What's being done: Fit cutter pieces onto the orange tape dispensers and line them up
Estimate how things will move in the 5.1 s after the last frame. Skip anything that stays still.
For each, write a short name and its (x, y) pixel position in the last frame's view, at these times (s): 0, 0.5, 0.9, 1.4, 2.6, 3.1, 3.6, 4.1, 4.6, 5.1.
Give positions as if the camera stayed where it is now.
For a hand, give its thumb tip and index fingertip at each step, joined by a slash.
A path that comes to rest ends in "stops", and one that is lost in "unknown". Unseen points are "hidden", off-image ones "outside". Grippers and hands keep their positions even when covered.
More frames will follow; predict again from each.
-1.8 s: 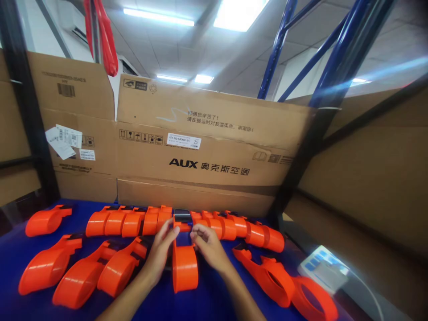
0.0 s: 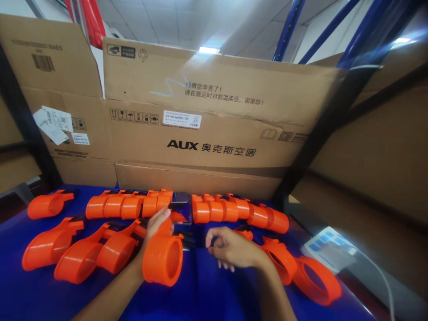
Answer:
orange tape dispenser: (163, 256) (168, 259) (179, 261) (179, 267) (181, 267) (179, 268) (180, 273) (177, 271) (178, 273) (173, 267)
black cutter piece: (179, 204) (182, 208) (183, 210) (183, 216) (179, 218) (180, 217) (182, 220) (182, 218) (183, 221) (190, 220)
left hand: (171, 210)/(170, 217) (177, 212)/(176, 214) (180, 215)/(180, 208) (185, 218)/(184, 216) (184, 216)/(182, 215) (184, 215)/(183, 215) (184, 216)/(184, 218) (184, 218)/(184, 215) (186, 219)/(186, 218) (176, 209)/(182, 214)
right hand: (212, 251)/(208, 247) (203, 244)/(207, 248) (197, 224)/(197, 217) (191, 228)/(189, 212) (194, 232)/(185, 216) (191, 229)/(187, 218) (194, 227)/(189, 225) (205, 225)/(204, 230) (203, 223)/(197, 219) (197, 222)/(193, 215)

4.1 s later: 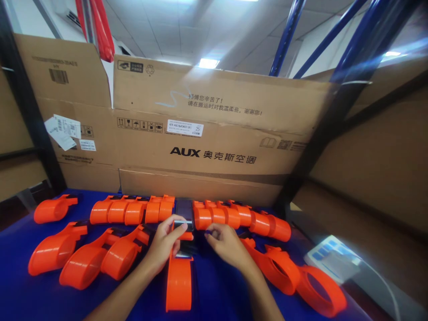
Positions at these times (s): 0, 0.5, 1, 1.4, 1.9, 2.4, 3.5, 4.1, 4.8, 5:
orange tape dispenser: (179, 279) (179, 281) (174, 274) (173, 276) (177, 280) (179, 278) (174, 248) (226, 250) (243, 267) (243, 267)
left hand: (187, 224)/(186, 222) (189, 225)/(188, 225) (179, 215)/(184, 221) (177, 216)/(183, 222) (183, 221)/(185, 224) (184, 221)/(187, 225) (160, 203)/(167, 207) (167, 210)/(172, 210) (185, 222)/(187, 226) (188, 225)/(189, 232)
right hand: (206, 232)/(206, 237) (205, 229)/(199, 226) (199, 229)/(195, 221) (189, 241)/(188, 240) (199, 223)/(194, 221) (195, 224)/(193, 226) (191, 243)/(185, 231) (232, 251)/(226, 234) (263, 264)/(263, 250) (271, 259)/(276, 251)

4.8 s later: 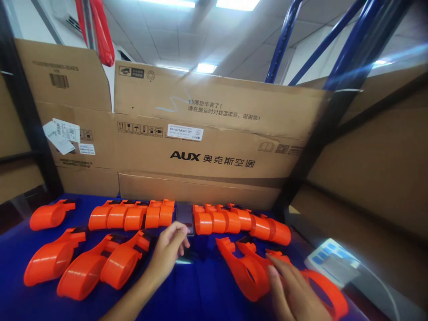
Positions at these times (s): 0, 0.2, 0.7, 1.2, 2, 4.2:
orange tape dispenser: (273, 267) (276, 271) (280, 275) hidden (181, 264) (168, 260)
black cutter piece: (245, 239) (245, 239) (237, 220) (227, 197) (185, 215) (175, 211)
left hand: (186, 227)/(188, 231) (189, 230)/(191, 237) (190, 231)/(192, 238) (192, 236)/(194, 225) (181, 221)/(182, 216) (166, 220)/(167, 219)
right hand: (265, 269)/(265, 255) (273, 264)/(277, 255) (278, 260)/(277, 254) (257, 241)/(269, 230) (223, 217)/(224, 228) (193, 251)/(193, 260)

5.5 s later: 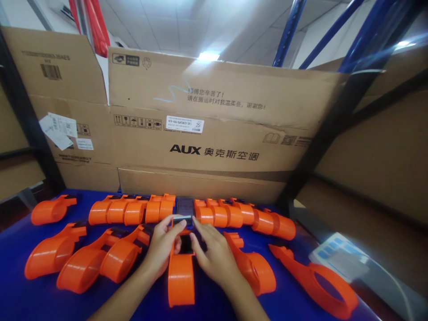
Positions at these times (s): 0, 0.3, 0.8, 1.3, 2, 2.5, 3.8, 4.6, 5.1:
orange tape dispenser: (181, 276) (187, 279) (182, 277) (181, 285) (177, 284) (177, 283) (162, 269) (165, 273) (166, 272)
black cutter piece: (183, 220) (183, 224) (183, 224) (185, 227) (185, 225) (186, 226) (198, 228) (191, 239) hidden
left hand: (185, 220)/(184, 221) (188, 222)/(189, 220) (187, 222)/(188, 220) (190, 224)/(191, 226) (188, 222)/(188, 221) (188, 224)/(189, 223) (166, 205)/(175, 224) (169, 208)/(179, 217) (171, 209)/(180, 217)
right hand: (194, 235)/(190, 217) (199, 239)/(190, 220) (197, 238)/(190, 221) (197, 238)/(193, 234) (209, 227)/(208, 232) (208, 234)/(205, 233) (202, 231)/(199, 226) (192, 242)/(188, 237) (194, 240)/(190, 238)

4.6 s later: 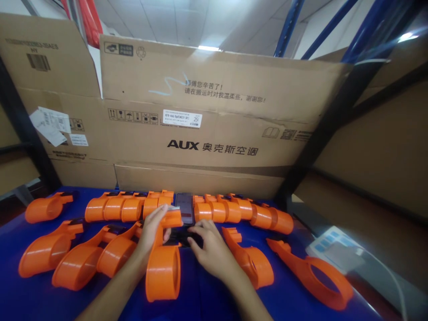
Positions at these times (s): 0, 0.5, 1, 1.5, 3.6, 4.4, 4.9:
orange tape dispenser: (163, 267) (164, 267) (176, 282) (183, 273) (244, 229) (279, 270) (284, 273)
left hand: (167, 204)/(177, 213) (169, 204)/(178, 212) (185, 218)/(185, 221) (189, 224)/(188, 211) (164, 204)/(171, 207) (178, 212)/(180, 217) (179, 214)/(181, 217)
right hand: (190, 237)/(186, 232) (192, 235)/(189, 233) (191, 222)/(190, 221) (200, 216)/(200, 219) (250, 229)/(252, 214) (273, 244)/(280, 237) (237, 217)/(228, 195)

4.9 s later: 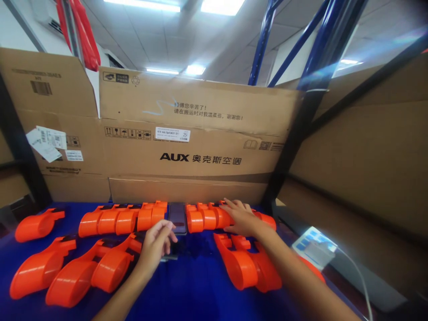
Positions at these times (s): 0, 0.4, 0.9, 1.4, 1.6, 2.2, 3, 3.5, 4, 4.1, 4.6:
orange tape dispenser: (223, 217) (223, 209) (203, 206) (164, 248) (172, 259) (176, 264) (163, 262) (155, 267) (157, 268) (156, 269) (164, 270)
left hand: (171, 222)/(174, 226) (171, 223)/(175, 227) (170, 222)/(172, 212) (159, 215)/(163, 213) (166, 218)/(166, 212) (172, 221)/(170, 210) (161, 219)/(163, 218) (159, 218)/(162, 218) (163, 218)/(166, 217) (164, 219)/(166, 216) (167, 221)/(167, 215)
right hand: (226, 223)/(217, 202) (228, 218)/(218, 201) (211, 221)/(200, 191) (178, 232)/(174, 215) (182, 220)/(183, 222) (184, 233)/(184, 232) (183, 232)/(180, 228) (200, 244)/(199, 248) (200, 249)/(200, 251) (200, 245)/(201, 249) (197, 235)/(195, 240)

